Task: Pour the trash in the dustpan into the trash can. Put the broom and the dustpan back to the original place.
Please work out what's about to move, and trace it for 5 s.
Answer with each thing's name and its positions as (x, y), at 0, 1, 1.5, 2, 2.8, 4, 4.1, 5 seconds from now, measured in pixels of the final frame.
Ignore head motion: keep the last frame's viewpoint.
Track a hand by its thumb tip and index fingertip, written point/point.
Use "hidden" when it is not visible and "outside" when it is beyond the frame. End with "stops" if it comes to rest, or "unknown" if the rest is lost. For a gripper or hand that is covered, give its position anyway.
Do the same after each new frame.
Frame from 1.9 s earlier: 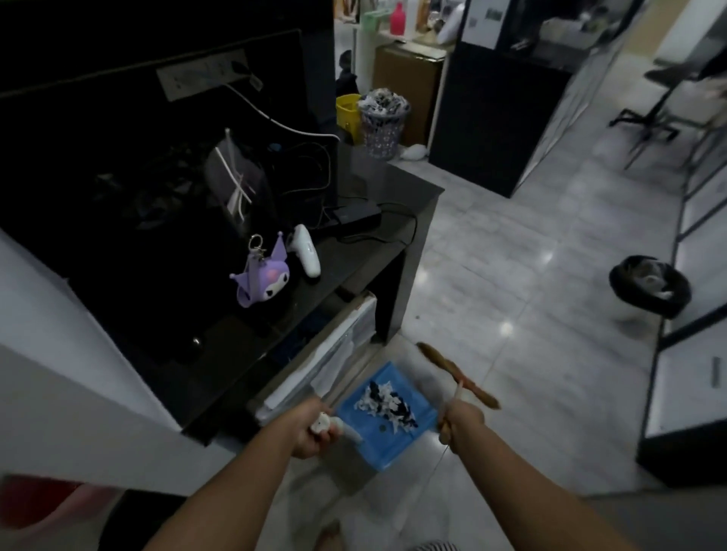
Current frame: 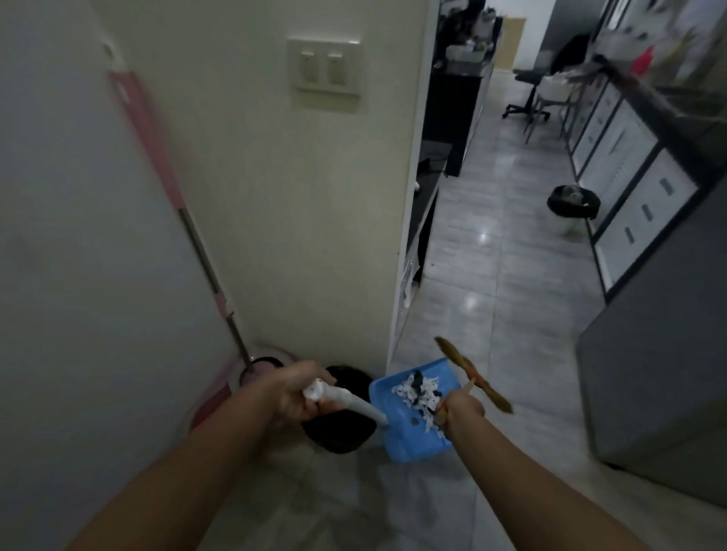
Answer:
blue dustpan with white handle: (409, 416) (326, 463) (309, 456) (292, 439) (322, 427) outside outside (36, 550)
brown broom with wooden handle: (473, 378) (461, 469) (444, 487) (427, 504) (435, 550) outside outside (87, 515)
pile of white and black scraps: (420, 398) (333, 402) (323, 407) (308, 394) (346, 416) stops
left hand: (330, 386)/(340, 406) (230, 466)/(240, 490) (252, 487)/(269, 496) (255, 506)/(255, 488) outside outside outside (2, 509)/outside
right hand: (448, 404)/(448, 401) (466, 492)/(459, 497) unknown

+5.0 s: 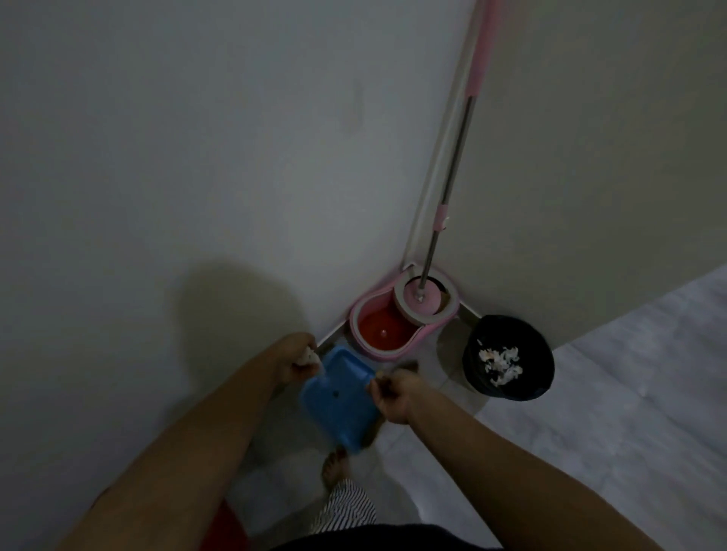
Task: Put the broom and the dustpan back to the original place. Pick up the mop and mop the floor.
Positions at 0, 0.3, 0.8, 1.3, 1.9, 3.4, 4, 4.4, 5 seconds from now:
blue dustpan with white handle: (340, 396) (309, 356) (307, 349) (295, 343) (307, 366) hidden hidden hidden hidden
brown broom with wooden handle: (383, 389) (342, 353) (312, 301) (290, 290) (302, 315) hidden hidden hidden hidden
pink spin mop: (453, 173) (453, 173) (453, 173) (453, 173) (453, 173) (457, 157) (508, 133) (709, 129) outside
left hand: (310, 351)/(311, 354) (296, 323)/(298, 324) (288, 289)/(290, 294) (267, 290)/(276, 296) (283, 306)/(272, 298) (473, 156)/(463, 159) (523, 135)/(516, 144) outside/(698, 160) unknown
right hand: (376, 377)/(370, 377) (336, 338)/(329, 339) (312, 296)/(304, 296) (287, 281)/(285, 288) (320, 269)/(326, 278) (488, 80)/(485, 75) (565, 16)/outside outside unknown

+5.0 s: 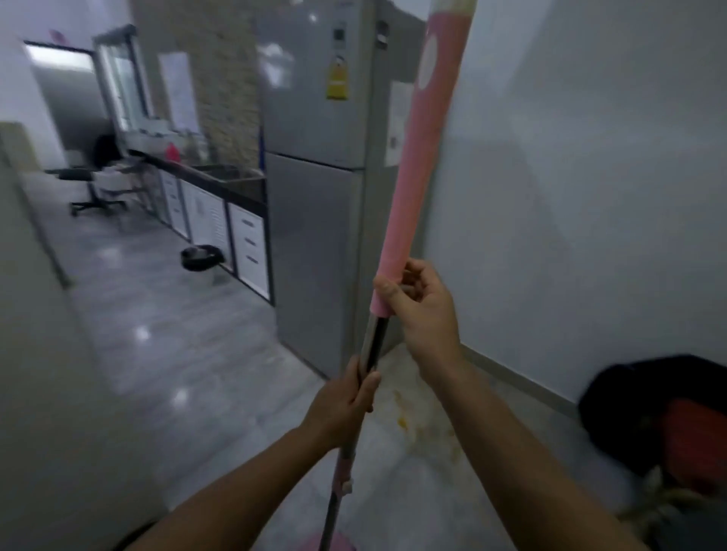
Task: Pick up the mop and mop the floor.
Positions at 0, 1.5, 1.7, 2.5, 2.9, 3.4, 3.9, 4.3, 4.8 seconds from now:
pink spin mop: (368, 358) (578, 472) (586, 499) (621, 547) (519, 497) (440, 416) (475, 449) (507, 493) (454, 407)
left hand: (387, 372)/(378, 385) (594, 474)/(588, 473) (609, 502)/(603, 495) (627, 536)/(625, 541) (526, 479)/(519, 486) (450, 404)/(442, 411) (486, 441)/(477, 451) (525, 491)/(515, 504) (461, 398)/(454, 406)
right hand: (383, 282)/(393, 268) (611, 426)/(604, 421) (638, 475)/(647, 488) (699, 533)/(692, 542) (565, 492)/(557, 495) (462, 404)/(463, 409) (499, 440)/(498, 451) (544, 498)/(542, 509) (467, 389)/(465, 399)

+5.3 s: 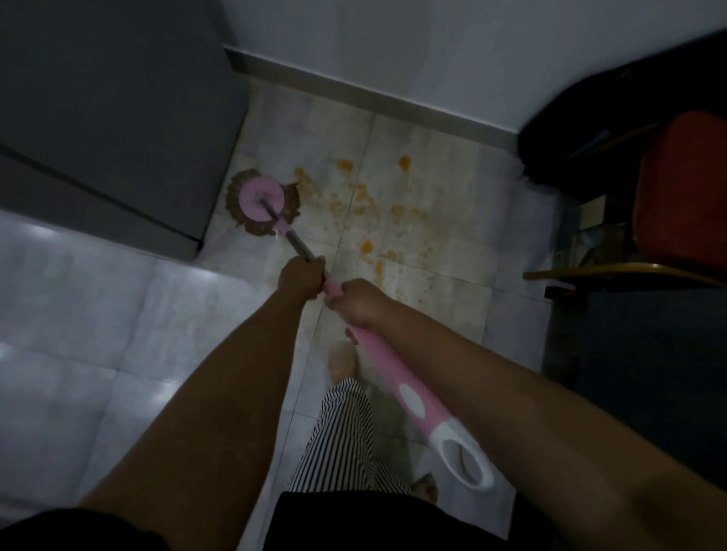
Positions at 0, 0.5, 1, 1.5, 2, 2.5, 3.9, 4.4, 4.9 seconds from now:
pink spin mop: (311, 261) (410, 415) (455, 492) (335, 275) (353, 237) (458, 422) (475, 369) (499, 410) (463, 214)
left hand: (322, 257)/(317, 274) (418, 410)/(411, 428) (455, 472)/(456, 503) (341, 271)/(338, 284) (359, 251)/(355, 256) (467, 425)/(462, 446) (481, 383)/(468, 392) (503, 415)/(486, 416) (467, 221)/(447, 234)
right hand: (326, 296)/(335, 306) (444, 496)/(446, 485) outside (354, 313)/(355, 311) (368, 277)/(370, 284) (489, 503)/(479, 490) (512, 446)/(498, 423) (542, 489)/(525, 462) (478, 257)/(468, 254)

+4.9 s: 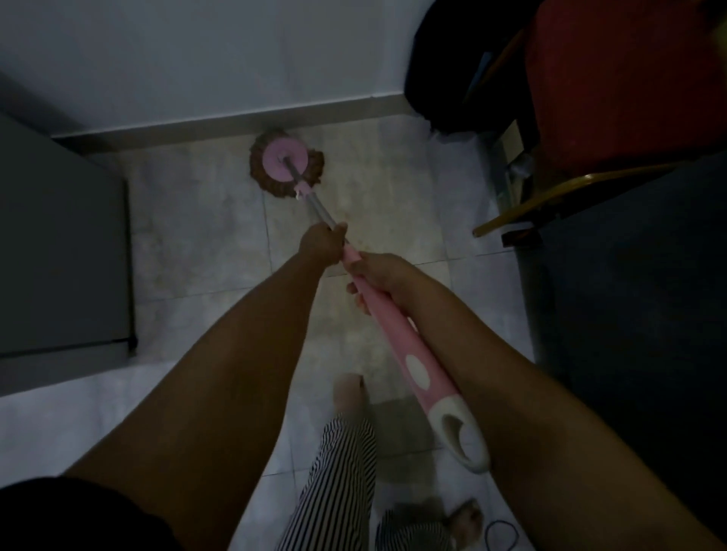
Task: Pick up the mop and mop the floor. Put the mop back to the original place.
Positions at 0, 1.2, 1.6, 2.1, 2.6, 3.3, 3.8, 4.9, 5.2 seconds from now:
pink spin mop: (328, 223) (521, 415) (420, 212) (533, 323) (644, 535) (212, 500) (250, 509) outside outside
left hand: (344, 225)/(335, 246) (525, 400)/(508, 409) (428, 213)/(413, 234) (546, 322)/(531, 340) (647, 515)/(652, 536) (231, 476)/(243, 467) (294, 474)/(294, 455) (256, 489)/(231, 454) outside
right hand: (349, 271)/(347, 267) (589, 496)/(563, 477) (459, 251)/(448, 253) (617, 385)/(591, 374) outside outside/(261, 529) outside/(352, 531) outside unknown

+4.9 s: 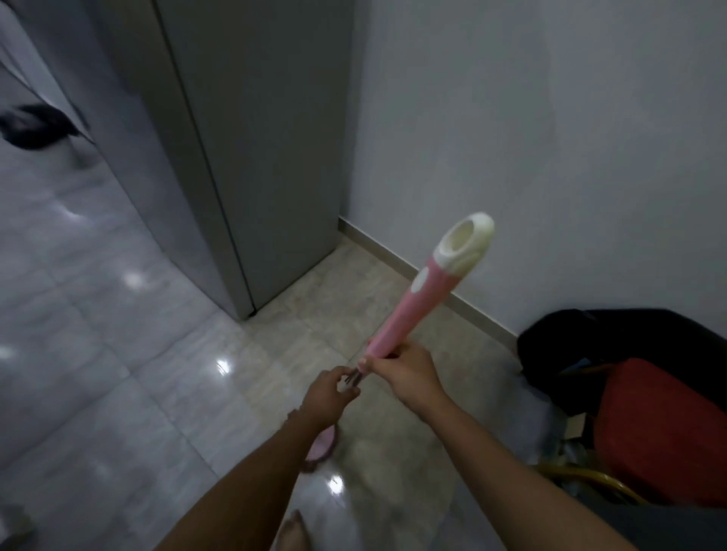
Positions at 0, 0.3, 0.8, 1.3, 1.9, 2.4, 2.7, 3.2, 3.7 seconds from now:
pink spin mop: (351, 379) (306, 352) (171, 384) hidden hidden hidden hidden hidden hidden
left hand: (359, 388)/(353, 371) (317, 362)/(315, 352) (208, 373)/(194, 355) outside unknown
right hand: (358, 362)/(367, 354) (296, 299)/(300, 278) (109, 341)/(96, 317) unknown

